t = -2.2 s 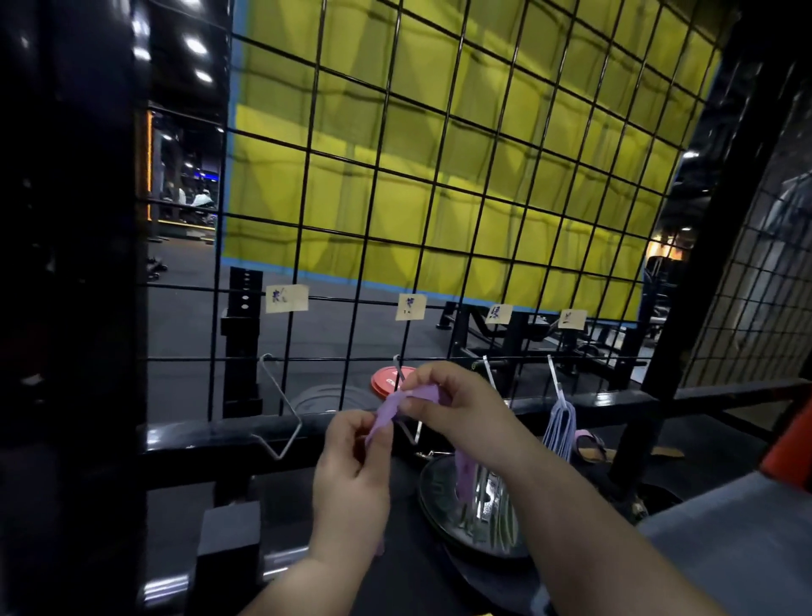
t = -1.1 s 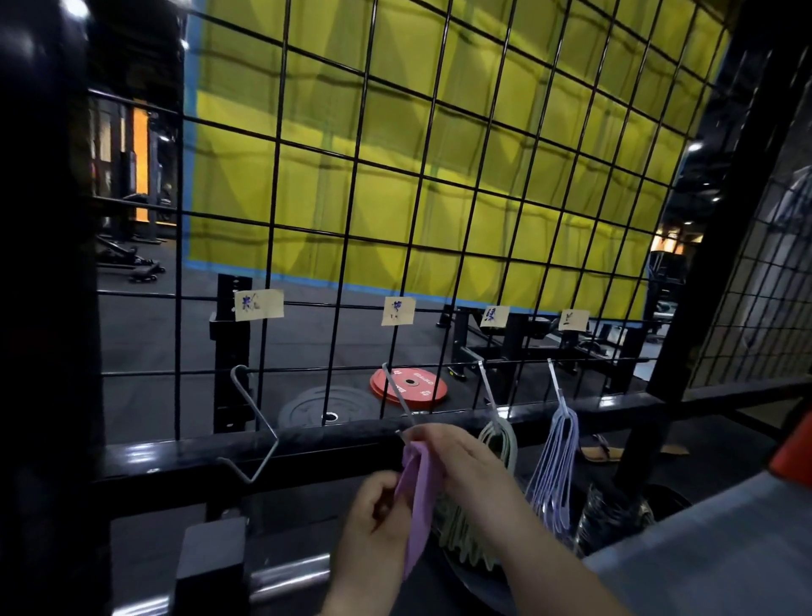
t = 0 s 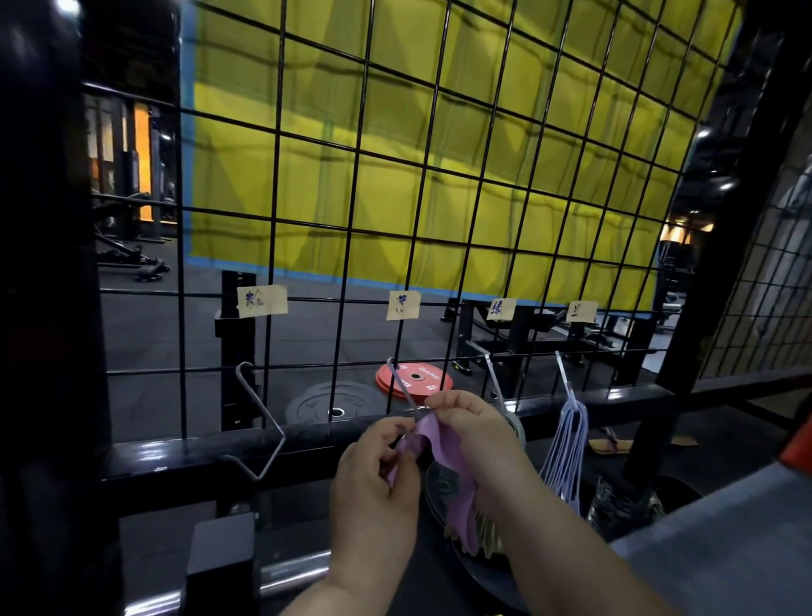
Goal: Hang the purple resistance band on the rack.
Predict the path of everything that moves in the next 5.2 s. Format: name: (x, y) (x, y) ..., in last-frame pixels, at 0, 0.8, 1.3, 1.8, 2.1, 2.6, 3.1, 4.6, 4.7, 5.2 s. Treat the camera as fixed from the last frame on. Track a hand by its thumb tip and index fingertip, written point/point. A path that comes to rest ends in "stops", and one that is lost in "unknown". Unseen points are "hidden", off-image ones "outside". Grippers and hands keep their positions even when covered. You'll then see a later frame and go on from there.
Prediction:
purple resistance band: (438, 451) (424, 471) (427, 483) (433, 485) (425, 506) (431, 522) (430, 520) (423, 503) (424, 504) (431, 506)
left hand: (412, 444)/(424, 434) (416, 454)/(422, 423) (395, 435)/(417, 429) (384, 429)/(413, 441) (388, 425)/(411, 428) (420, 447)/(420, 450) (416, 457)/(426, 451) (431, 498)/(431, 516) (437, 518)/(432, 531) (462, 559)/(454, 581)
right hand: (436, 417)/(421, 409) (425, 441)/(414, 460) (430, 436)/(414, 447) (422, 440)/(421, 463) (419, 451)/(412, 477) (421, 453)/(397, 464) (417, 458)/(397, 471) (435, 514)/(429, 540) (439, 537)/(439, 568) (452, 556)/(455, 593)

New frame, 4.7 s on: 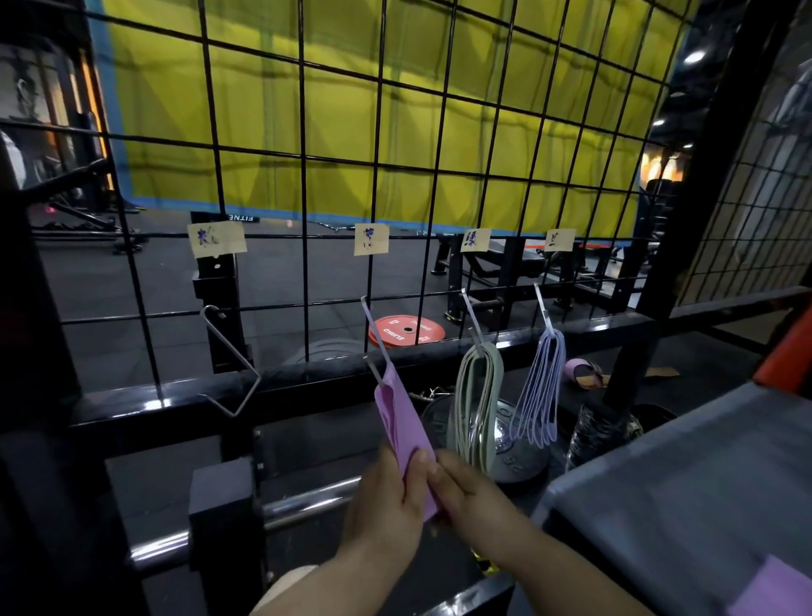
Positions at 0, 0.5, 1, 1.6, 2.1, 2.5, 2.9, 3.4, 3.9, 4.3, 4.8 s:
purple resistance band: (403, 432) (410, 433) (405, 438) (386, 429) stops
purple resistance band: (774, 589) (774, 589) (774, 589) (774, 589) (774, 589) (765, 608) (714, 547) (645, 518) (575, 464) (498, 429) (399, 388)
left hand: (418, 444)/(414, 457) (441, 477)/(438, 499) (421, 486)/(428, 502) (556, 520)/(546, 544) (727, 611)/(711, 601) (735, 605)/(733, 574) (738, 586)/(716, 541) (660, 552)/(649, 486) (579, 495)/(582, 446) (477, 435)/(452, 426) (364, 421)/(353, 420)
right hand: (421, 461)/(423, 489) (435, 478)/(438, 509) (432, 492)/(438, 525) (591, 511)/(595, 542) (741, 613)/(759, 611) (785, 594)/outside (734, 539)/(743, 559) (653, 485)/(683, 511) (580, 446)/(610, 468) (499, 471)/(519, 429) (414, 419)/(413, 383)

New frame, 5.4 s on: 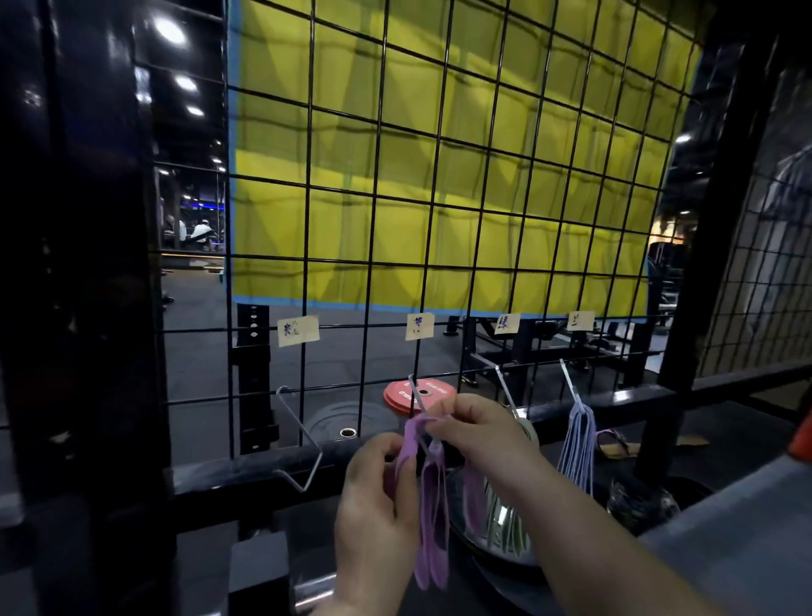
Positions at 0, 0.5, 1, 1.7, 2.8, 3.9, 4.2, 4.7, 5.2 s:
purple resistance band: (412, 434) (434, 459) (439, 464) (427, 504) (450, 503) (455, 519) (456, 516) (450, 500) (446, 502)
left hand: (412, 457)/(414, 447) (426, 490)/(438, 481) (443, 474)/(436, 446) (423, 433)/(440, 440) (407, 422)/(426, 443) (451, 471)/(446, 481) (448, 487)/(455, 505) (480, 536)/(476, 566) (476, 550)/(473, 575)
right hand: (423, 426)/(420, 428) (442, 454)/(446, 464) (453, 474)/(454, 465) (451, 430)/(418, 462) (439, 440)/(433, 478) (451, 461)/(434, 484) (455, 481)/(445, 509) (471, 524)/(472, 554) (473, 546)/(477, 576)

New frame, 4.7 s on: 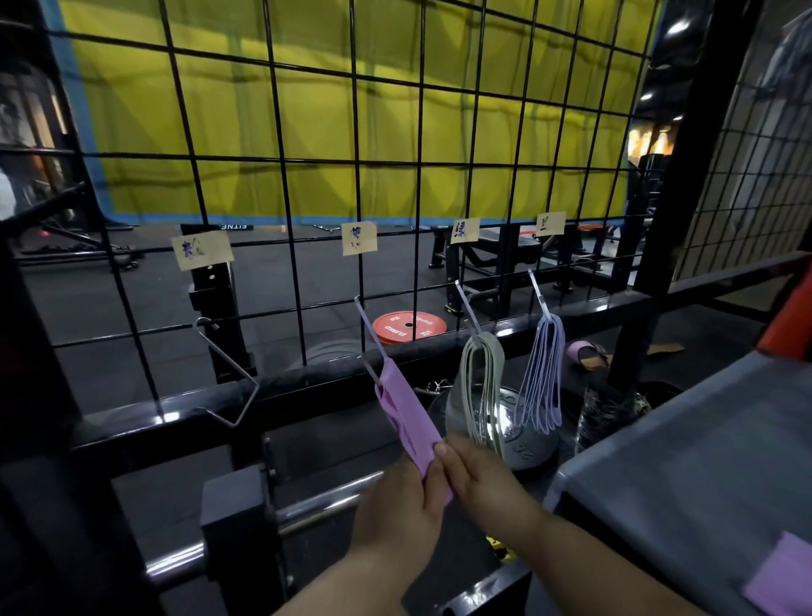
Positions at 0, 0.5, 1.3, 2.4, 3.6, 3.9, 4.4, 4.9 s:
purple resistance band: (411, 422) (408, 424) (395, 434) stops
purple resistance band: (783, 578) (783, 578) (783, 578) (783, 578) (668, 513) (659, 506) (603, 443) (414, 384)
left hand: (439, 453)/(437, 481) (436, 467)/(436, 489) (450, 526)/(452, 550) (733, 573)/(739, 570) (689, 536)/(677, 481) (673, 509)/(652, 475) (593, 445)/(590, 441) (388, 407)/(385, 400)
right hand: (432, 443)/(435, 470) (435, 463)/(440, 490) (451, 502)/(462, 521) (782, 589)/(774, 583) (693, 489)/(729, 526) (675, 480)/(700, 509) (632, 501)/(639, 462) (434, 415)/(428, 386)

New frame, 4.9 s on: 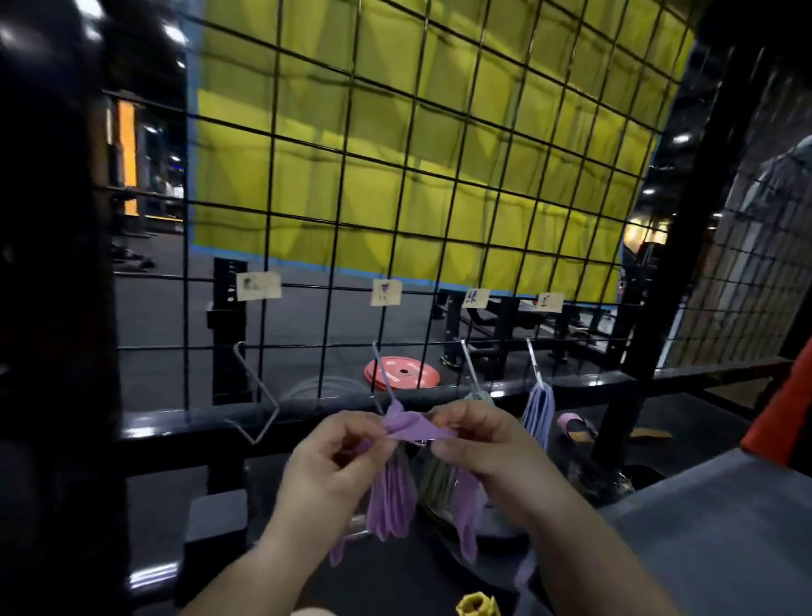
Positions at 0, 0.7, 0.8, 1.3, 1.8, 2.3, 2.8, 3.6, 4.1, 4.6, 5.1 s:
purple resistance band: (414, 428) (378, 403) (376, 413) (389, 429) (396, 445) (396, 459) (393, 469) stops
left hand: (391, 445)/(390, 438) (357, 421)/(363, 415) (365, 433)/(369, 419) (386, 454)/(384, 403) (374, 411)/(389, 401) (378, 414)/(393, 395) (377, 418)/(391, 397) (404, 429)/(399, 429) (415, 462)/(407, 457) (419, 494)/(415, 498) (416, 504)/(421, 529)
right hand: (433, 457)/(430, 431) (376, 398)/(381, 397) (376, 404)/(383, 403) (398, 410)/(399, 421) (404, 394)/(400, 408) (401, 410)/(396, 436) (397, 422)/(388, 447) (410, 436)/(395, 458) (411, 470)/(401, 492) (422, 501)/(423, 530) (419, 509)/(423, 534)

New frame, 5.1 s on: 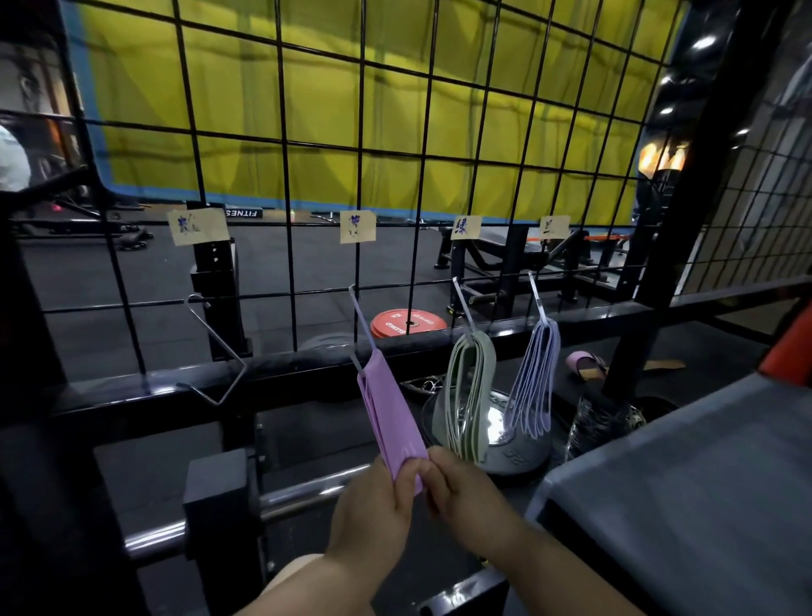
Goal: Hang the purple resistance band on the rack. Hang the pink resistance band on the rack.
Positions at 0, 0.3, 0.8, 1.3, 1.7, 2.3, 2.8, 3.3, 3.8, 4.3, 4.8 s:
purple resistance band: (391, 419) (392, 419) (391, 420) (387, 417) (375, 431) stops
pink resistance band: hidden hidden outside outside outside outside outside outside (670, 522) (498, 452) (230, 419)
left hand: (412, 455)/(420, 479) (412, 462)/(411, 472) (406, 475)/(413, 478) (405, 479)/(417, 505) (551, 510)/(546, 538) outside outside/(804, 609) (781, 557)/(780, 548) (649, 467)/(632, 483) (508, 459)/(492, 431) (294, 416)/(285, 406)
right hand: (417, 460)/(423, 484) (418, 463)/(426, 486) (418, 466)/(425, 487) (441, 502)/(431, 511) (592, 530)/(589, 549) outside outside (803, 603)/outside (642, 485)/(669, 508) (493, 431)/(511, 440) (302, 413)/(317, 397)

